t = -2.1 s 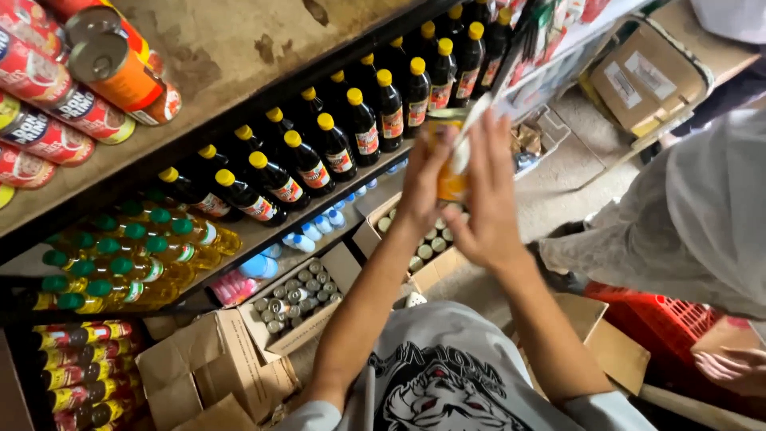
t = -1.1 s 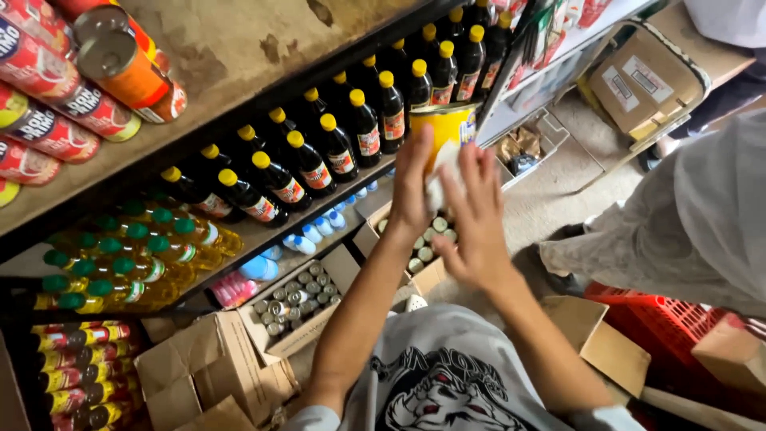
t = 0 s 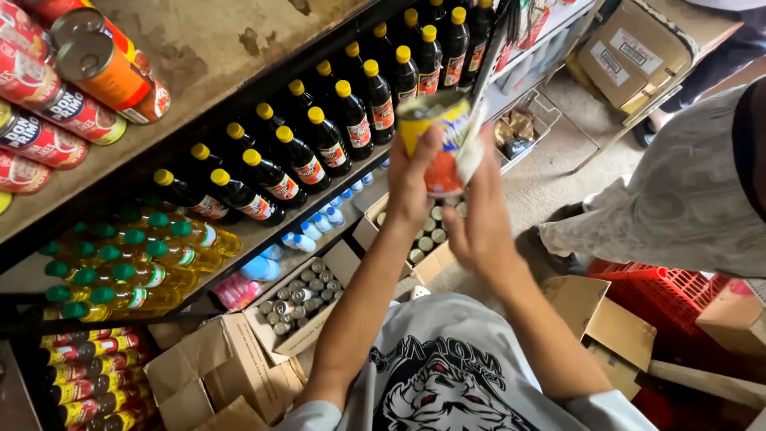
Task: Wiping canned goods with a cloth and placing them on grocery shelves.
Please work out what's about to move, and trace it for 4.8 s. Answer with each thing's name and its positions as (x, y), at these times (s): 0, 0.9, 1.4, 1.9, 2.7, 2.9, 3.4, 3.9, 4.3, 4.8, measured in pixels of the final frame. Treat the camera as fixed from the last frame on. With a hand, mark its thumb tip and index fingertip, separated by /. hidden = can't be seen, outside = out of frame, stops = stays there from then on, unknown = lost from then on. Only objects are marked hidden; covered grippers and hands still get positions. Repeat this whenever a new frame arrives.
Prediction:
yellow food can: (436, 144) (424, 160) (410, 173) (455, 189) (444, 155) (434, 147) (438, 158) (427, 119) (431, 132) (406, 126)
small white cloth: (472, 146) (426, 175) (434, 169) (473, 150) (461, 151) (455, 149) (440, 133) (423, 150) (452, 143) (472, 136)
left hand: (444, 125)/(438, 103) (446, 171)/(431, 126) (450, 191)/(422, 132) (476, 196)/(466, 148) (471, 172)/(460, 112) (460, 160)/(444, 102) (466, 160)/(449, 116) (451, 137)/(424, 83) (459, 145)/(439, 91) (439, 141)/(392, 90)
right hand: (448, 214)/(471, 139) (433, 175)/(426, 183) (448, 165)/(443, 166) (486, 143)/(481, 148) (478, 147)/(470, 149) (476, 150)/(465, 155) (469, 120)/(455, 130) (428, 168)/(413, 176) (470, 132)/(452, 141) (500, 115)/(488, 122)

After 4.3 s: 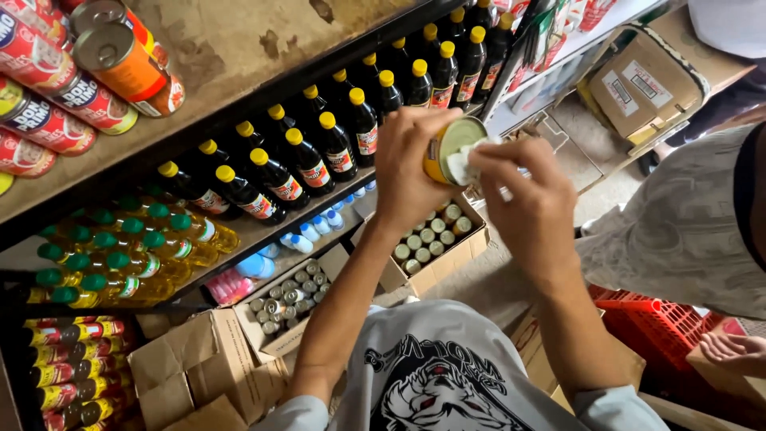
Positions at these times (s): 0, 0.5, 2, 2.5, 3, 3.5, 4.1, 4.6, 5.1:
yellow food can: (450, 151) (424, 142) (427, 148) (411, 138) (411, 109) outside outside outside outside
small white cloth: (472, 165) (491, 159) (447, 159) (438, 162) (449, 148) (445, 17) hidden hidden hidden
left hand: (477, 166)/(462, 112) (457, 160)/(414, 105) (405, 131)/(448, 141) (387, 112)/(431, 122) (399, 85)/(429, 101) outside outside outside outside
right hand: (490, 156)/(472, 164) (522, 141)/(509, 147) (448, 164)/(441, 168) (443, 168)/(437, 171) (429, 130)/(427, 135) (442, 18)/(436, 6) (434, 38)/(432, 44) (437, 26)/(435, 30) (437, 24)/(435, 26)

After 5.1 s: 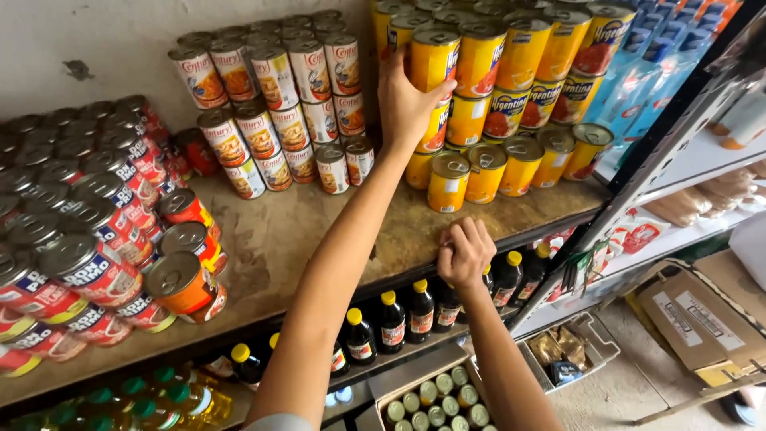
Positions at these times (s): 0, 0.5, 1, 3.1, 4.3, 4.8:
yellow food can: (433, 62) (421, 125) hidden hidden hidden hidden
yellow food can: hidden hidden hidden (407, 396) (356, 426) outside
left hand: (452, 84)/(408, 45) (401, 209)/(386, 192) (467, 351)/(458, 322) (414, 410)/(398, 382) outside/(355, 410) outside/(392, 386)
right hand: (450, 243)/(448, 245) (447, 225)/(448, 227) (464, 349)/(471, 339) unknown

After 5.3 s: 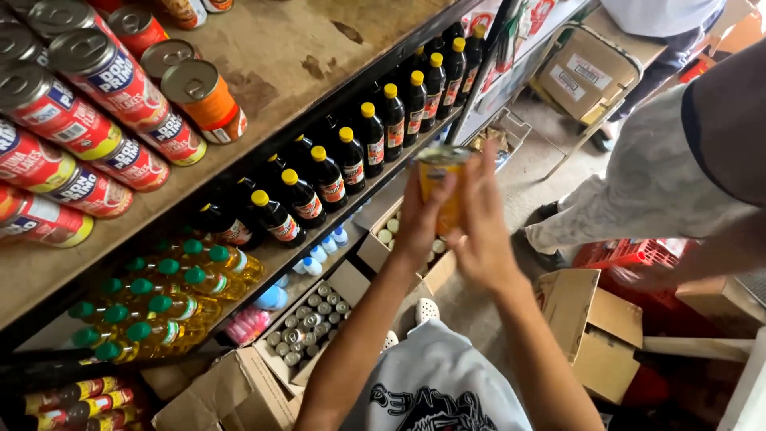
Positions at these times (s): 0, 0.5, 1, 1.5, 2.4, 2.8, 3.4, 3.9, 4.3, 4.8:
small white cloth: hidden hidden hidden hidden (573, 113) (567, 131) (581, 127) (588, 132) (612, 114) (593, 123)
yellow food can: (443, 189) (472, 191) (501, 162) (527, 138) (552, 123) (560, 111) (560, 126) (574, 122) (582, 132) (574, 125)
left hand: (457, 179)/(448, 150) (471, 161)/(454, 148) (513, 130)/(511, 121) (551, 129)/(527, 105) (566, 126)/(567, 88) (571, 119)/(566, 79) (573, 134)/(576, 90) (589, 129)/(590, 86) (589, 140)/(602, 96) (594, 133)/(587, 92)
right hand: (445, 240)/(464, 159) (486, 203)/(500, 128) (506, 193)/(530, 115) (568, 148)/(582, 101) (576, 116)/(568, 107) (572, 135)/(569, 127) (581, 126)/(580, 120) (587, 133)/(586, 124) (611, 115)/(614, 105) (604, 123)/(601, 114)

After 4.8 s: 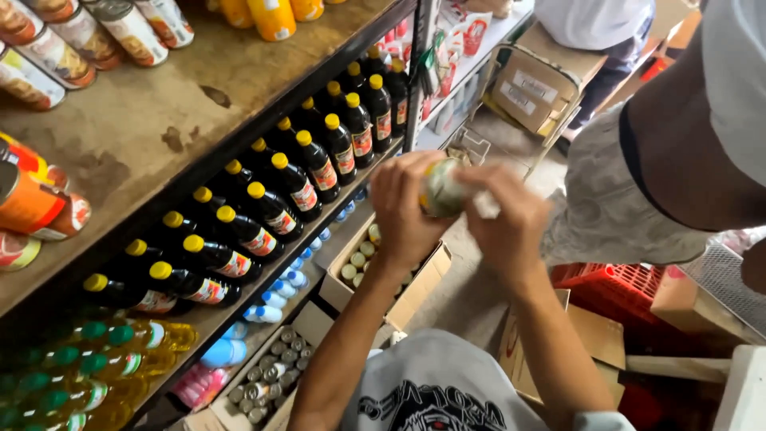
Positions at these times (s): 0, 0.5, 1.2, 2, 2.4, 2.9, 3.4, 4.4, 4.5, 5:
small white cloth: (455, 187) (442, 190) (436, 184) (421, 196) (437, 195) (434, 189) (429, 186) (440, 180) (426, 207) (429, 199)
yellow food can: (438, 189) (446, 176) (437, 177) (422, 178) (409, 180) (405, 186) (414, 187) (423, 198) (425, 188) (429, 187)
left hand: (465, 193)/(441, 155) (468, 198)/(448, 148) (467, 186)/(438, 145) (442, 182)/(416, 147) (437, 189)/(407, 145) (430, 193)/(402, 152) (437, 194)/(413, 152) (442, 208)/(426, 165) (444, 203)/(425, 161) (450, 204)/(430, 157)
right hand: (469, 184)/(458, 179) (458, 185)/(438, 181) (450, 176)/(433, 172) (432, 185)/(415, 183) (450, 188)/(442, 182) (442, 187)/(441, 180) (438, 177)/(432, 176) (444, 171)/(436, 167) (429, 198)/(420, 193) (438, 190)/(432, 186)

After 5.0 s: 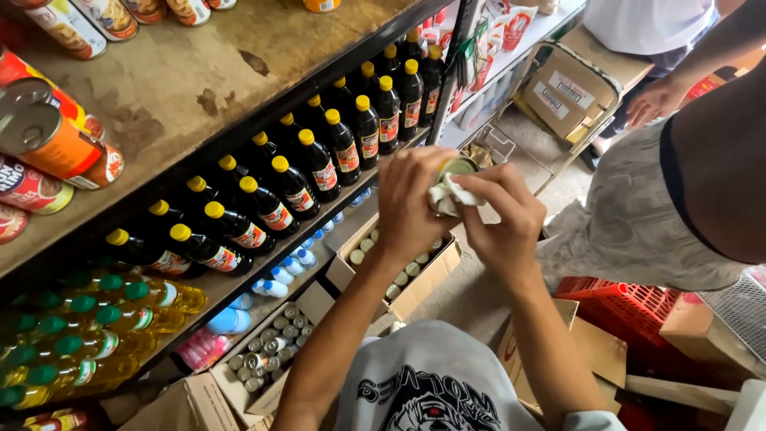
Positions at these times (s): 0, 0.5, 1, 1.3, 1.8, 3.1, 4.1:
small white cloth: (451, 195) (472, 176) (443, 193) (461, 178) (440, 199) (456, 204) hidden
yellow food can: (452, 183) (450, 196) (435, 195) (436, 200) (425, 191) (442, 180) (463, 211)
left hand: (471, 202)/(458, 152) (470, 213)/(461, 160) (456, 207)/(446, 160) (454, 213)/(442, 166) (449, 209)/(431, 158) (465, 194)/(446, 148) (471, 192)/(465, 175)
right hand: (461, 187)/(456, 182) (475, 169)/(476, 161) (444, 189)/(441, 182) (460, 172)/(458, 166) (441, 194)/(436, 188) (454, 196)/(453, 190) (461, 269)/(480, 188)

